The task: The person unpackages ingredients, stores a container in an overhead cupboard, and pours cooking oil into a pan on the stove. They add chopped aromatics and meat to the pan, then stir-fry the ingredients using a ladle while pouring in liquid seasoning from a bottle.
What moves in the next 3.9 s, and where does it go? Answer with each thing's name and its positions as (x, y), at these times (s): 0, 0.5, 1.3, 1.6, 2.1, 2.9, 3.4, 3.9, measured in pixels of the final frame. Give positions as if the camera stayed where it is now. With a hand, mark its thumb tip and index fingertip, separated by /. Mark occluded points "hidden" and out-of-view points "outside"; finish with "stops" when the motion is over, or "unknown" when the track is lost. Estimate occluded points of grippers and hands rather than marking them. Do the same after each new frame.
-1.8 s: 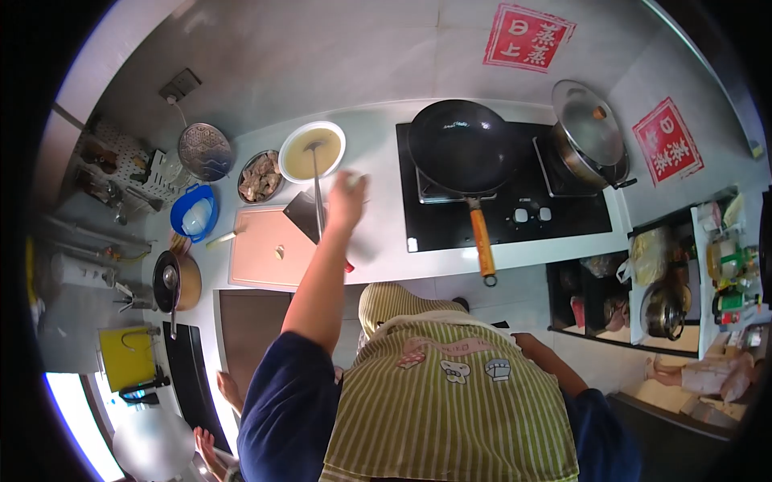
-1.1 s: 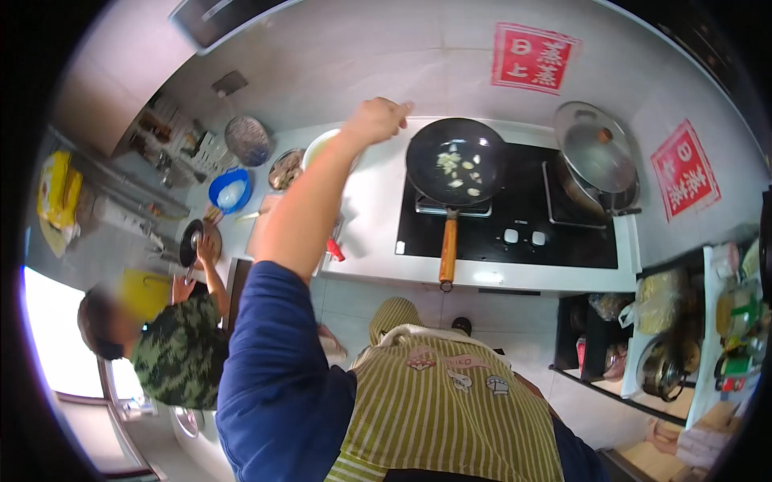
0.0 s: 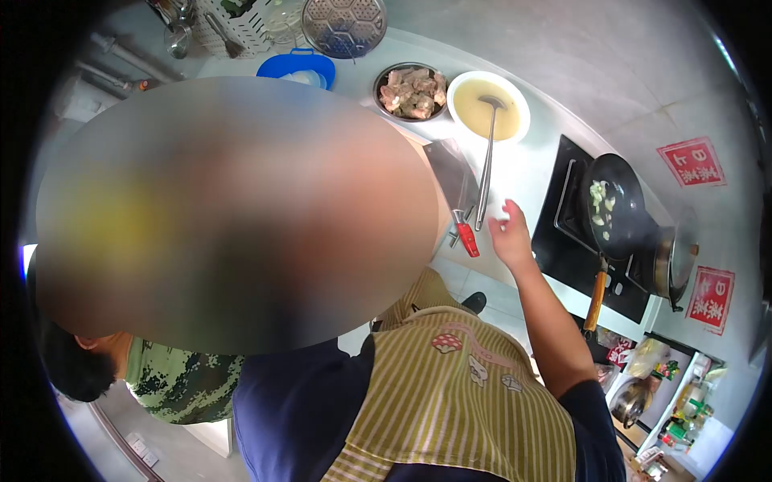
long steel ladle: (489, 154) (489, 154) (489, 154) (489, 154) (510, 134) (544, 159) (681, 250) (654, 247)
stainless steel bowl: (411, 93) (411, 93) (411, 93) (411, 93) (411, 92) (417, 65) (620, 182) (624, 202)
meat chunks: (411, 93) (411, 93) (411, 93) (411, 93) (413, 94) (415, 65) (612, 174) (631, 216)
left hand: (399, 190)/(402, 173) (387, 193)/(385, 181) (595, 149)/(592, 139) (378, 88)/(368, 91) (377, 83)/(375, 92) (366, 60)/(367, 68) (593, 155)/(587, 154) (604, 182)/(598, 182)
right hand: (493, 221)/(509, 201) (495, 230)/(517, 208) (510, 319)/(514, 308) (494, 224)/(515, 213) (516, 204)/(525, 194) (555, 207)/(542, 214) (669, 303)/(675, 293) (654, 287)/(661, 272)

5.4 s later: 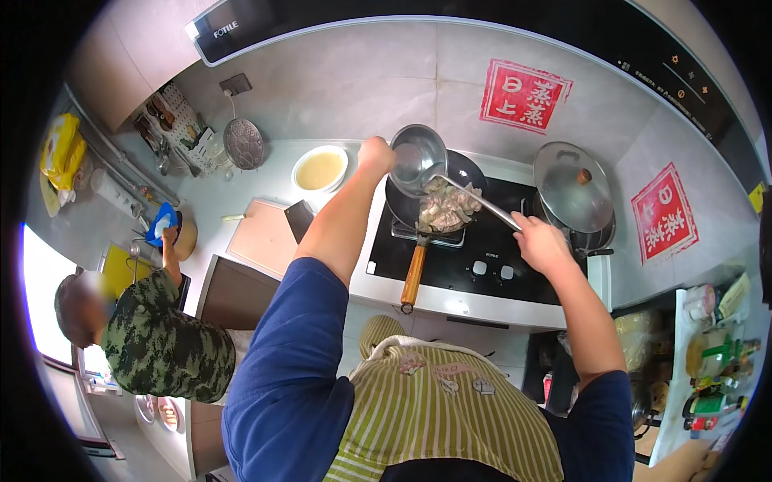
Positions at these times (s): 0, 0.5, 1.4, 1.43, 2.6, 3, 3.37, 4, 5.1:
black wok with wooden handle: (438, 198) (438, 198) (438, 198) (438, 198) (419, 207) (416, 191) (432, 196) stops
long steel ladle: (476, 199) (491, 227) (471, 212) (472, 207) (475, 209) (464, 241) (482, 189) (468, 212) (472, 207)
stainless steel bowl: (416, 160) (360, 160) (259, 230) stops
meat chunks: (448, 205) (431, 207) (412, 194) (412, 194) (431, 213) (420, 197) (432, 199) (426, 204) (418, 189)
left hand: (386, 154)/(382, 150) (329, 169)/(329, 171) (279, 260)/(289, 263) (291, 265)/(304, 268) (403, 298)/(398, 301) (402, 287)/(398, 288) (416, 287)/(414, 284) (414, 278)/(412, 278) (415, 277)/(413, 278)
right hand: (520, 235)/(518, 214) (538, 262)/(535, 239) (511, 265)/(511, 239) (516, 264)/(516, 237) (522, 278)/(519, 248) (513, 291)/(502, 263) (502, 231)/(501, 210) (499, 252)/(491, 230) (500, 244)/(495, 220)

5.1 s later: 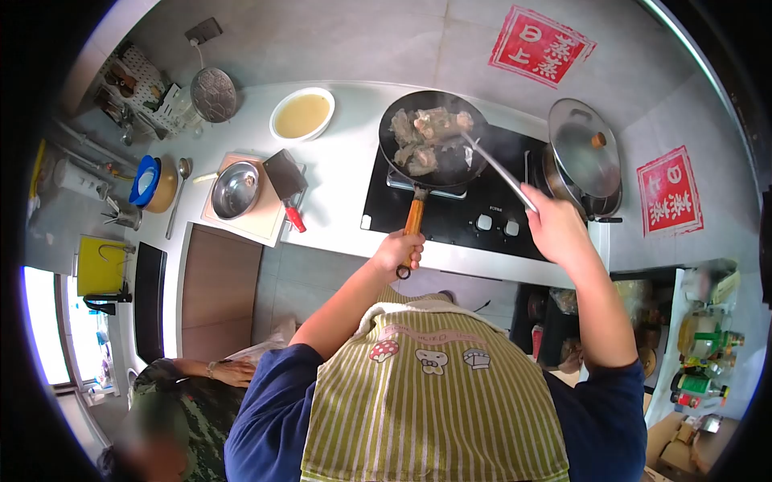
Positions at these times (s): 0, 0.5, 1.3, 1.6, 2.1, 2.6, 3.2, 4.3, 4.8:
long steel ladle: (492, 163) (462, 164) (462, 164) (462, 164) (459, 154) (477, 168) (439, 134) (466, 175) (464, 151)
left hand: (423, 237)/(420, 238) (397, 231)/(418, 242) (347, 302)/(350, 301) (243, 223)/(249, 231) (245, 214)/(249, 216) (270, 204)/(270, 212) (412, 240)/(415, 248) (415, 229)/(415, 233) (403, 240)/(411, 244)
right hand: (527, 208)/(521, 181) (487, 212)/(483, 202) (459, 293)/(466, 290) (452, 293)/(445, 292) (461, 193)/(465, 171) (509, 216)/(505, 193) (486, 154)/(469, 137) (507, 218)/(498, 195) (497, 194)/(488, 170)

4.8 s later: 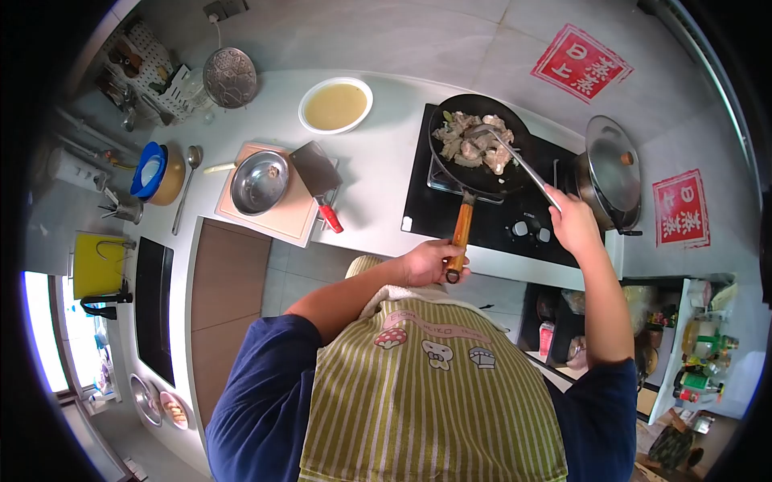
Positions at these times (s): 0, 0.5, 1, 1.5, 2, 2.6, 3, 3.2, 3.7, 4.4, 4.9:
long steel ladle: (521, 163) (544, 183) (509, 166) (507, 182) (507, 182) (507, 169) (526, 163) (549, 159) (538, 164) (562, 160) (537, 152)
stainless steel bowl: (259, 182) (259, 182) (259, 182) (259, 182) (259, 182) (265, 171) (382, 117) (432, 117) (463, 135) (347, 135) (236, 191)
left hand: (461, 248)/(465, 251) (466, 242)/(467, 240) (462, 232)/(467, 242) (402, 275)/(418, 287) (389, 326)/(396, 313) (253, 199)/(255, 199) (338, 128)/(337, 135) (394, 119)/(384, 125) (431, 129)/(428, 133) (314, 151)/(315, 154) (233, 214)/(237, 216)
right hand: (554, 209)/(547, 186) (586, 236)/(577, 208) (517, 220)/(528, 198) (521, 236)/(520, 221) (497, 273)/(499, 254) (505, 234)/(524, 205) (536, 225)/(546, 220) (573, 235)/(581, 224) (602, 207)/(602, 191) (619, 202)/(619, 188) (579, 197)/(580, 183)

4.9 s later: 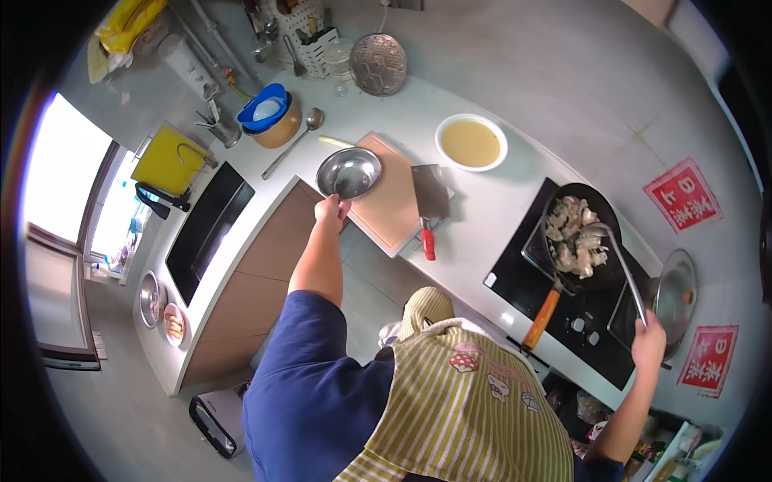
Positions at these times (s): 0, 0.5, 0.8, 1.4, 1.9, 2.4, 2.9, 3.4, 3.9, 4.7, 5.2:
black wok with wooden handle: (581, 234) (581, 234) (581, 234) (581, 234) (578, 232) (592, 222) (584, 239) (587, 233) (585, 238) (583, 229) (578, 236)
long steel ladle: (622, 265) (608, 241) (601, 258) (608, 306) (599, 293) (606, 281) (608, 308) (609, 292) (616, 269) (612, 280) (608, 254)
stainless steel bowl: (349, 174) (362, 129) (391, 124) (401, 124) stops
meat chunks: (575, 236) (575, 235) (572, 243) (581, 247) (587, 231) (602, 231) (597, 254) (605, 251) (615, 229) (607, 249) (587, 256)
left hand: (336, 193)/(339, 196) (346, 147)/(347, 151) (376, 135)/(379, 138) (531, 299)/(530, 309) (550, 322)/(546, 325) (557, 322)/(551, 320) (554, 329)/(548, 328) (557, 324)/(552, 322) (547, 335)/(542, 331) (552, 319)/(548, 318) (546, 327)/(544, 321)
right hand: (640, 319)/(646, 308) (615, 283)/(622, 269) (621, 313)/(625, 288) (629, 370)/(635, 347) (618, 353)/(624, 331) (621, 345)/(627, 324) (637, 360)/(638, 341) (628, 353)/(632, 330) (626, 338)/(633, 316) (626, 345)/(630, 322) (612, 302)/(619, 284)

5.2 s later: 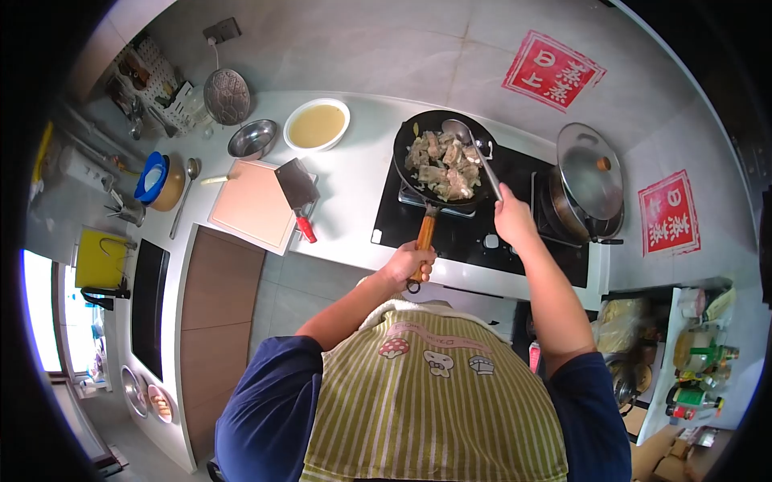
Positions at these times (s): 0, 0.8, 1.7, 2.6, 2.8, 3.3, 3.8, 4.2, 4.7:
long steel ladle: (482, 160) (465, 144) (525, 156) (534, 191) (509, 185) (486, 161) (518, 189) (494, 186) (519, 163)
meat chunks: (443, 164) (443, 164) (457, 172) (465, 170) (457, 164) stops
left hand: (435, 254)/(432, 250) (406, 237)/(424, 249) (404, 236)/(422, 247) (403, 236)/(421, 248) (404, 237)/(422, 249) (404, 236)/(422, 247) (404, 236)/(422, 247) (423, 250)/(421, 257) (433, 252)/(427, 256)
right hand: (501, 200)/(502, 180) (496, 180)/(496, 162) (607, 192)/(583, 173) (596, 217)/(578, 197) (567, 214)/(551, 195) (538, 205)/(527, 182) (566, 236)/(556, 213) (541, 228)/(528, 206) (544, 223)/(546, 197)

